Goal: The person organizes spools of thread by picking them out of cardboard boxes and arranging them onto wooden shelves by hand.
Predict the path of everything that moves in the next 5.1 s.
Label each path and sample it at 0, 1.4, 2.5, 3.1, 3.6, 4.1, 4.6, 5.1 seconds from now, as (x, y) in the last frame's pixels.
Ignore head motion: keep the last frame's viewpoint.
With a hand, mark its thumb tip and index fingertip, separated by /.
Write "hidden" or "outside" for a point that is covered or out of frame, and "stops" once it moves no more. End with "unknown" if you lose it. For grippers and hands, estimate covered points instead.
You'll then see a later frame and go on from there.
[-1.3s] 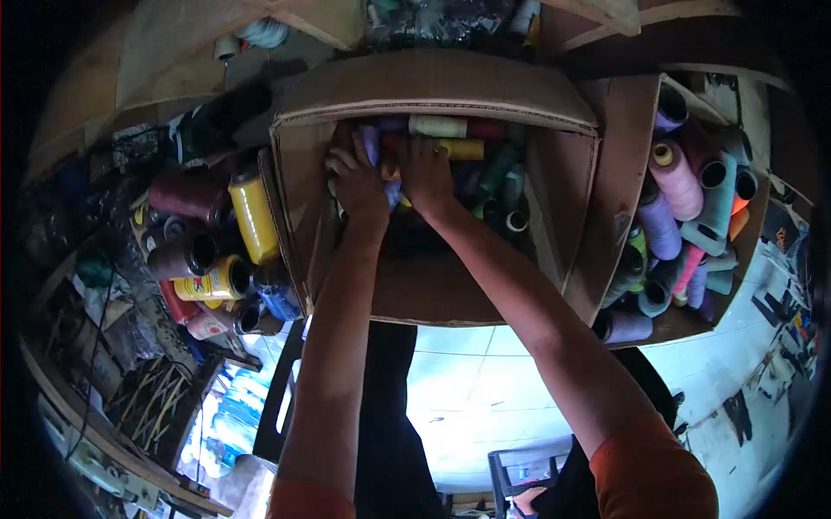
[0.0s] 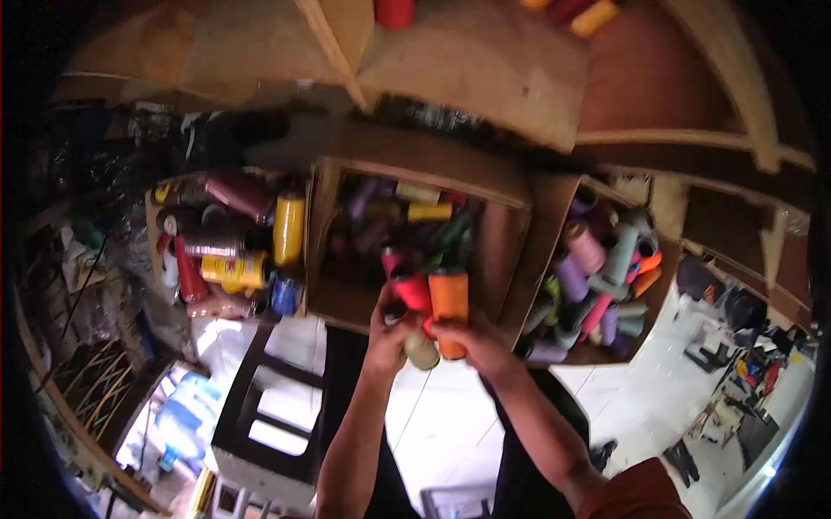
orange thread spool: (449, 306) (384, 25) stops
red thread spool: (413, 295) (364, 285) outside outside stops
maroon thread spool: (393, 262) (374, 231) (366, 244) (367, 235) (460, 73) outside stops
cream thread spool: (421, 350) (400, 328) (387, 324) (382, 317) (388, 318) (389, 322) (387, 318) (389, 294)
left hand: (419, 317)/(407, 277) (403, 303)/(405, 256) (394, 295)/(389, 251) (393, 295)/(389, 244) (398, 298)/(400, 243) (404, 302)/(404, 247) (399, 299)/(402, 243) (393, 266)/(389, 245)
right hand: (432, 327)/(426, 310) (387, 48)/(394, 40) outside (396, 160)/(400, 149) (498, 69)/(471, 71) outside/(449, 1) (453, 5)/(440, 15) (387, 321)/(400, 291)

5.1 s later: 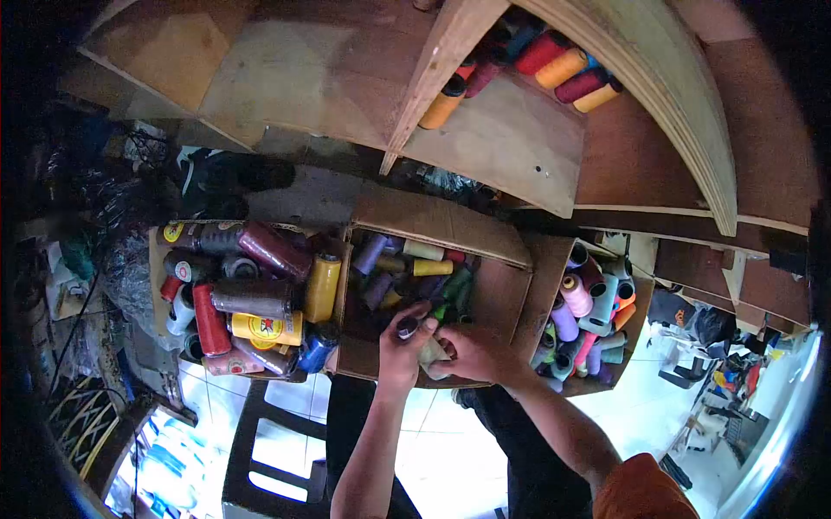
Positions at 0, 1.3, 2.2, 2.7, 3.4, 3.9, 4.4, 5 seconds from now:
lime green thread spool: hidden (433, 320) (433, 321) (414, 372) (379, 358) (383, 353) (392, 350) (396, 352)
dark navy thread spool: hidden hidden hidden (456, 371) (404, 360) (409, 352) (417, 345) (420, 343)
left hand: (433, 325)/(422, 304) (450, 342)/(446, 333) (399, 328)/(399, 324) (392, 362)/(418, 340) (399, 353)/(386, 315) (401, 348)/(392, 308) (385, 333)/(398, 301) (378, 336)/(389, 291)
right hand: (429, 372)/(436, 345) (435, 308)/(431, 296) (449, 319)/(448, 313) (433, 369)/(422, 331) (450, 315)/(456, 302) (451, 289)/(462, 273) (440, 297)/(447, 293) (451, 305)/(450, 302)

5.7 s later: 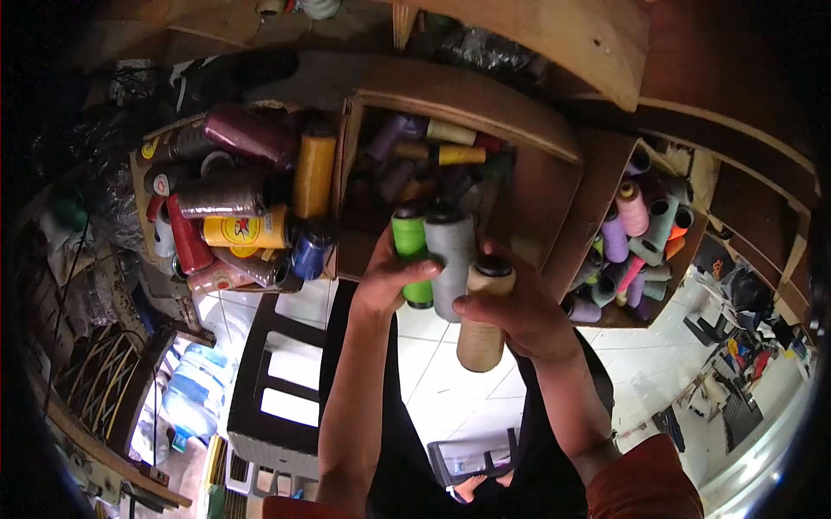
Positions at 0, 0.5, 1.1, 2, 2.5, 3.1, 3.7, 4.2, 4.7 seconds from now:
lime green thread spool: (413, 254) (384, 258) (380, 258) (395, 244) (391, 235) (434, 244) (427, 244) (443, 223) (622, 42)
dark navy thread spool: hidden hidden hidden (405, 221) (407, 200) outside outside hidden hidden
large blue-grey thread spool: (449, 259) (426, 267) (423, 264) outside stops
beige thread spool: (484, 314) (548, 93) outside outside stops
left hand: (432, 271)/(430, 200) (392, 268)/(424, 198) (392, 266)/(423, 193) (418, 245)/(417, 182) (416, 230)/(408, 171) (459, 247)/(442, 177) (452, 249)/(434, 180) (413, 209)/(426, 169) (443, 208)/(398, 165)
right hand: (461, 308)/(466, 248) (554, 62)/(572, 33) outside outside (430, 92)/(460, 82) outside/(622, 2) outside (536, 84)/(528, 71) (606, 56)/(612, 43)

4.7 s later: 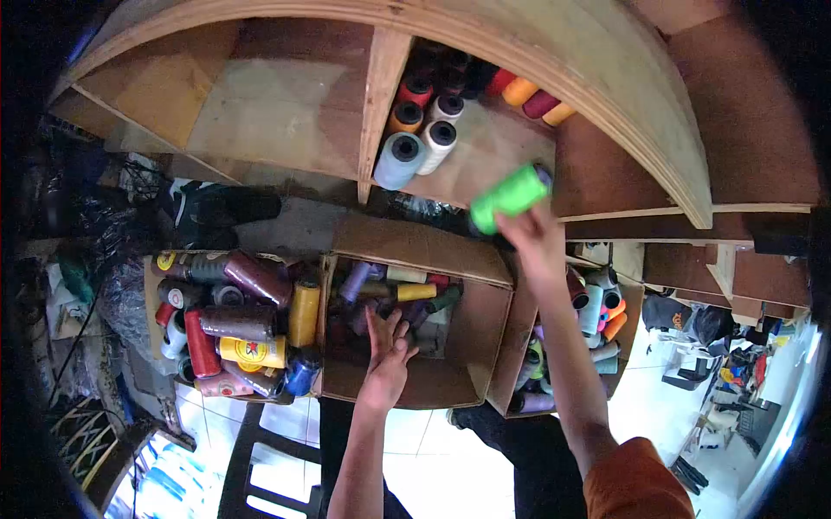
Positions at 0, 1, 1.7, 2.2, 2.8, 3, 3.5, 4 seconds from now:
dark green thread spool: (443, 300) (443, 300) (440, 301) (515, 435) hidden hidden hidden hidden
left hand: (399, 339)/(366, 308) (451, 376)/(446, 373) (418, 370)/(413, 362) (475, 433)/(481, 380) unknown
right hand: (496, 217)/(505, 199) (490, 142)/(485, 132) (440, 312)/(442, 294) (543, 437)/(535, 386) unknown

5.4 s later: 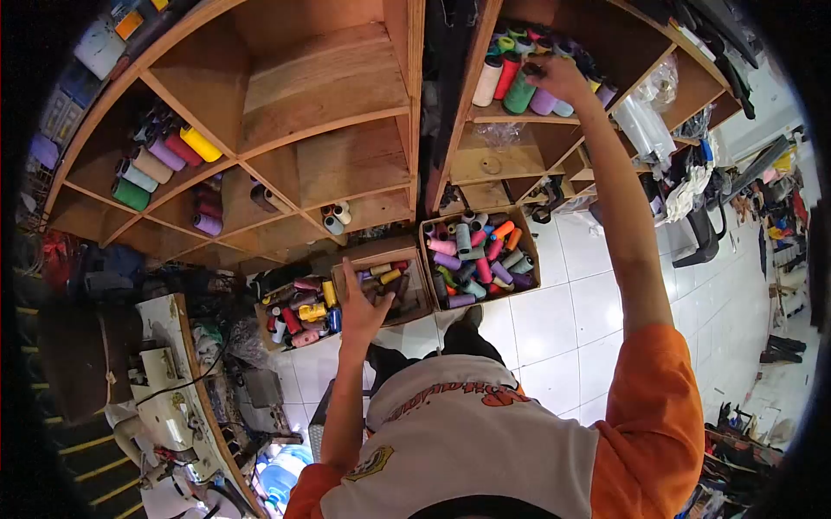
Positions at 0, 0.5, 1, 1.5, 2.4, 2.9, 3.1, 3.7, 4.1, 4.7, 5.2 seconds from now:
yellow thread spool: (390, 276) (390, 276) (390, 276) (390, 276) (372, 316) (379, 297) (374, 299) (370, 295) (372, 299) (365, 292) (364, 292)
ivory thread spool: (380, 269) (380, 269) (380, 269) (376, 275) hidden hidden hidden hidden hidden (374, 289) (373, 289)
blue thread spool: hidden hidden hidden hidden (395, 289) (389, 286) (375, 250) (346, 196) stops
light grey thread spool: hidden hidden hidden hidden (392, 302) (393, 295) (388, 295) (383, 292) (385, 294) (383, 274) (357, 203)
left hand: (390, 295)/(344, 259) (379, 321)/(368, 303) (383, 285)/(377, 270) (392, 280)/(386, 264) (372, 313)/(368, 308) (385, 295)/(385, 292) (378, 297)/(379, 292) (374, 294)/(375, 288) (375, 295)/(375, 292) (369, 287)/(368, 282) (369, 288)/(367, 282)
right hand: (526, 82)/(527, 61) (473, 207)/(468, 202) (396, 300)/(391, 291) (389, 308)/(385, 301) (396, 304)/(397, 305) (395, 304)/(395, 291) (381, 261)/(384, 257) (353, 200)/(353, 192) (356, 199)/(358, 194) (377, 277)/(382, 271) (348, 210)/(352, 196)

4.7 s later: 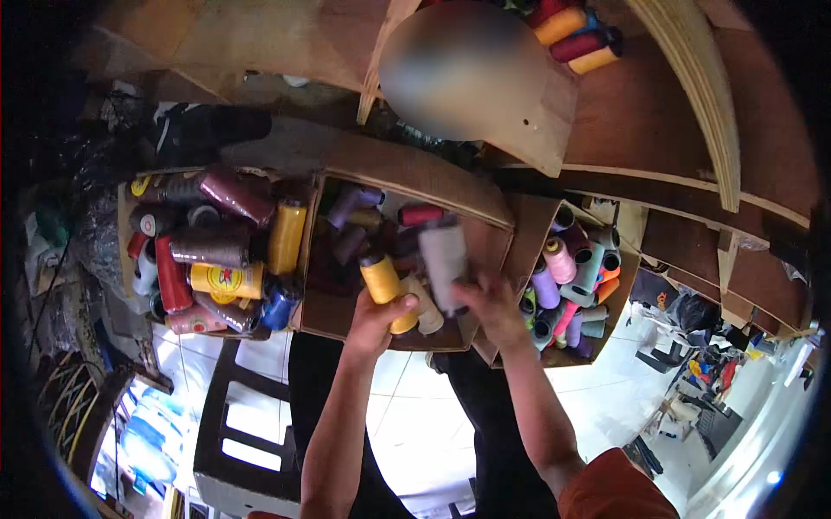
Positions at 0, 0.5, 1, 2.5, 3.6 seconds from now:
yellow thread spool: (387, 292) (387, 293) (382, 293) (391, 287) (550, 24)
ivory thread spool: (422, 306) (421, 307) (416, 305) (482, 87) (482, 87)
light grey thread spool: (444, 263) (501, 70) (496, 60) (504, 53) (504, 53)
left hand: (414, 300)/(405, 268) (412, 303)/(403, 267) (409, 303)/(401, 266) (395, 284)/(397, 261) (420, 279)/(411, 251)
right hand: (449, 287)/(456, 264) (500, 69)/(534, 50) (488, 65)/(523, 47) (430, 232)/(439, 217) (532, 47)/(543, 33)

